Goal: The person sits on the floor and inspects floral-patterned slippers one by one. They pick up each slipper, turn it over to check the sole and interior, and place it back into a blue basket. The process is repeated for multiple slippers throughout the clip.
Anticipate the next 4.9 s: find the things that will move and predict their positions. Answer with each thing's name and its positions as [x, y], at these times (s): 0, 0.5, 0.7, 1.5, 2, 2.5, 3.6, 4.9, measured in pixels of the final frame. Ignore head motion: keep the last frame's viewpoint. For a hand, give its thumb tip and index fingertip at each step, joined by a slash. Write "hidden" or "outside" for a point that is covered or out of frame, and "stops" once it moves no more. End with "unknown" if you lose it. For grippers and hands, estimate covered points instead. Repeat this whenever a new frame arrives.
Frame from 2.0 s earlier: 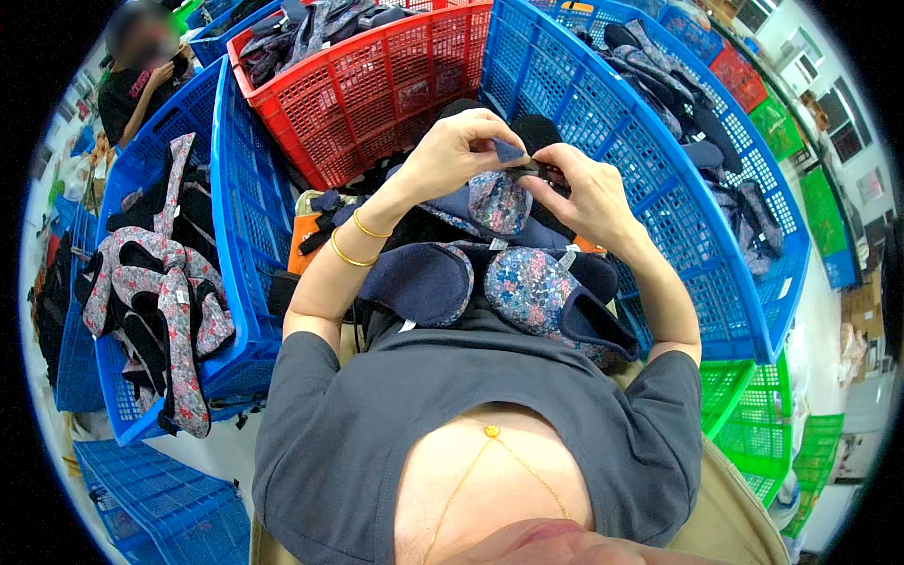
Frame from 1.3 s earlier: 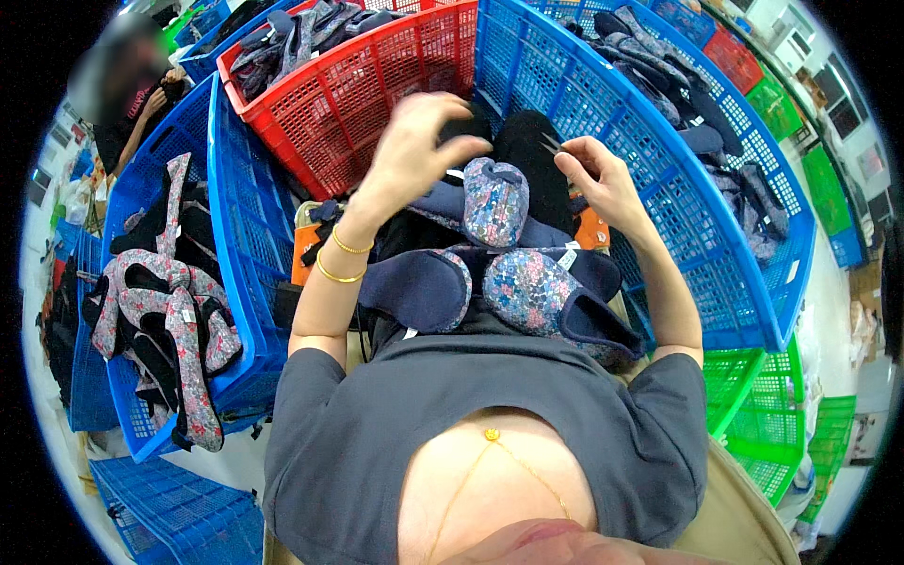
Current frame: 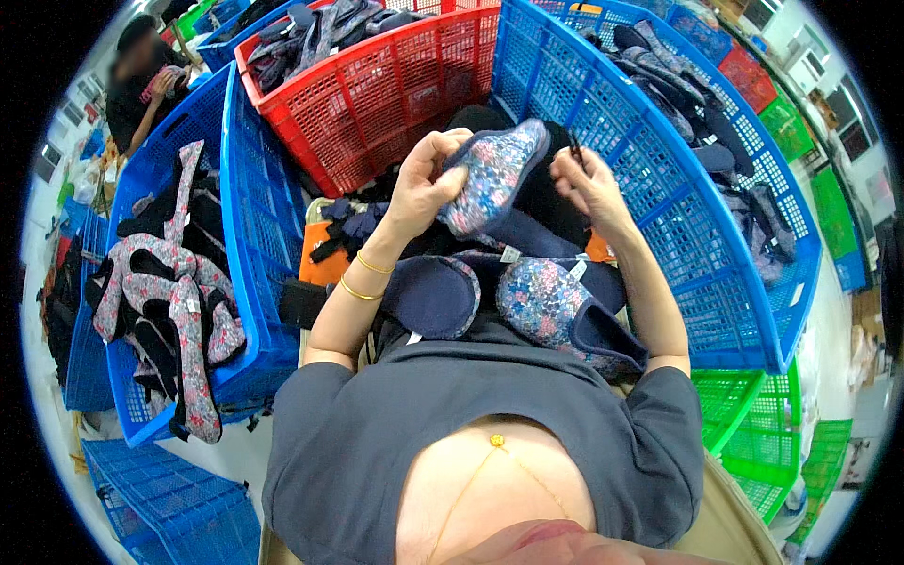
floral slipper with navy sole: [492, 178] [538, 114] [507, 124] [498, 136] [504, 150] hidden hidden hidden
floral slipper with navy sole: [525, 234] [525, 234] [525, 234] [525, 234] [525, 234] [525, 234] [484, 229] [493, 215]
small thread snips: [576, 153] [600, 151] [549, 194] [616, 76] [578, 98] hidden hidden hidden
black fabric scrap: [428, 191] [428, 191] [428, 191] [428, 191] [428, 191] [428, 191] [417, 224] [471, 179]
left hand: [470, 180]/[469, 163] [538, 212]/[532, 159] [509, 141]/[505, 115] [476, 132]/[494, 109] [488, 140]/[507, 121] outside outside [479, 199]/[485, 187]
right hand: [560, 155]/[554, 157] [557, 156]/[557, 134] [520, 196]/[521, 155] [597, 95]/[605, 69] [566, 105]/[571, 90] [600, 110]/[593, 105] [499, 228]/[502, 205] [546, 198]/[546, 171]

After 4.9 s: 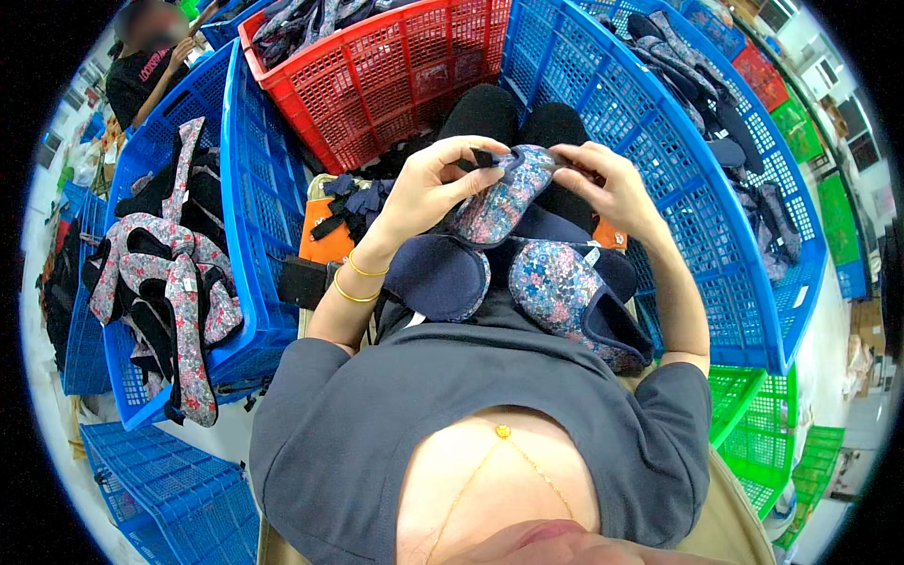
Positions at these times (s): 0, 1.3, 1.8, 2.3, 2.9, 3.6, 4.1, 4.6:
floral slipper with navy sole: [504, 195] [504, 207] [504, 202] [510, 203] [514, 203] [493, 142] [548, 121] [510, 130]
small thread snips: hidden [547, 198] [562, 188] [568, 196] [541, 207] [606, 174] [617, 130] hidden
black fabric scrap: [483, 157] [524, 160] [468, 129] hidden hidden hidden hidden hidden
left hand: [490, 178]/[496, 166] [513, 178]/[520, 167] [466, 149]/[467, 149] [505, 202]/[500, 194] [501, 199]/[500, 193] [447, 156]/[450, 145] [496, 140]/[497, 110] [499, 135]/[516, 120]
right hand: [559, 180]/[560, 153] [533, 201]/[549, 188] [553, 198]/[568, 187] [554, 211]/[573, 195] [535, 217]/[557, 204] [582, 165]/[577, 180] [578, 119]/[583, 111] [588, 113]/[586, 103]

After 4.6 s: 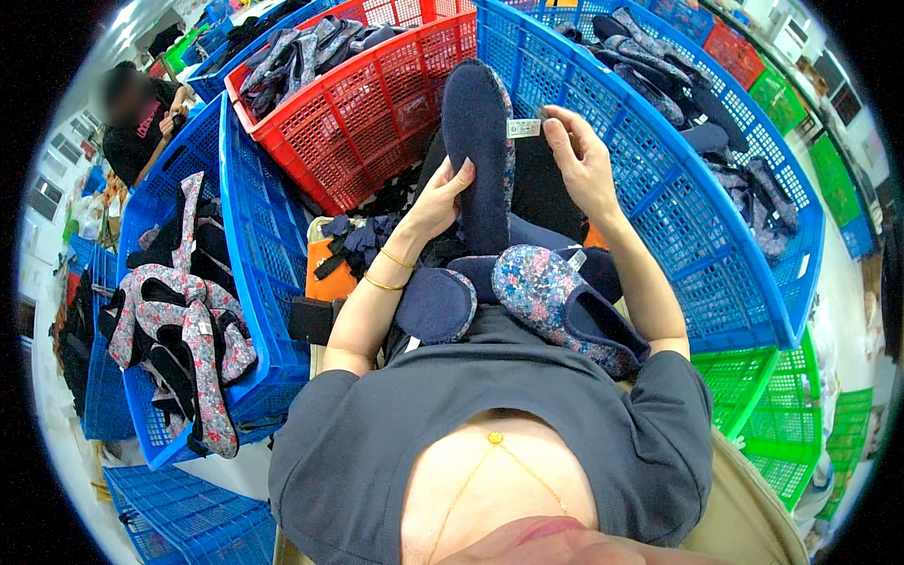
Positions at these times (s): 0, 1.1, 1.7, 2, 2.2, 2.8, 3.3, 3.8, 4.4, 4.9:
floral slipper with navy sole: [480, 155] [489, 164] [499, 163] [512, 165] [507, 166] [468, 99] hidden hidden hidden hidden
floral slipper with navy sole: [537, 234] [537, 234] [537, 234] [537, 234] [537, 234] [537, 234] [511, 228] [471, 197] [475, 245] [474, 245]
small thread snips: hidden [532, 137] [582, 121] [605, 115] [593, 110] hidden hidden hidden hidden hidden
left hand: [470, 162]/[485, 145] [476, 173]/[495, 157] [486, 176]/[496, 158] [499, 185]/[499, 158] [496, 185]/[495, 158] [459, 61]/[463, 60] [432, 129]/[442, 120] [453, 187]/[468, 161] [471, 249]/[481, 225] [469, 246]/[475, 228]
right hand: [546, 127]/[546, 117] [522, 149]/[530, 127] [555, 125]/[573, 103] [561, 105]/[577, 94] [580, 114]/[590, 104] [613, 113]/[614, 112] [519, 241]/[519, 222] [513, 202]/[506, 180] [523, 225]/[511, 214] [500, 242]/[494, 225]

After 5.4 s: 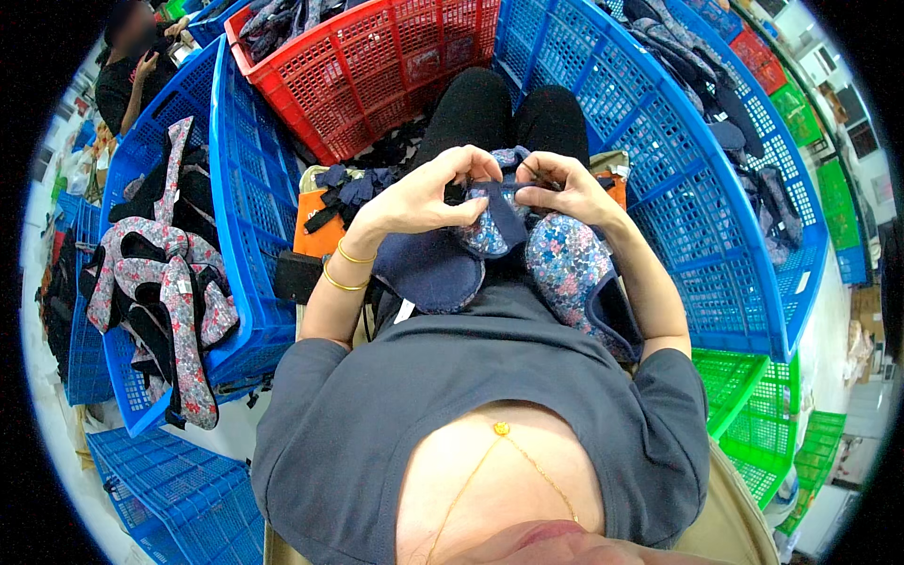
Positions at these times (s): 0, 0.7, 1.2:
small thread snips: hidden [543, 151] [529, 167]
left hand: [481, 208]/[495, 177] [489, 171]/[501, 160] [493, 152]/[500, 149]
right hand: [519, 199]/[520, 187] [536, 169]/[533, 146] [513, 186]/[524, 161]

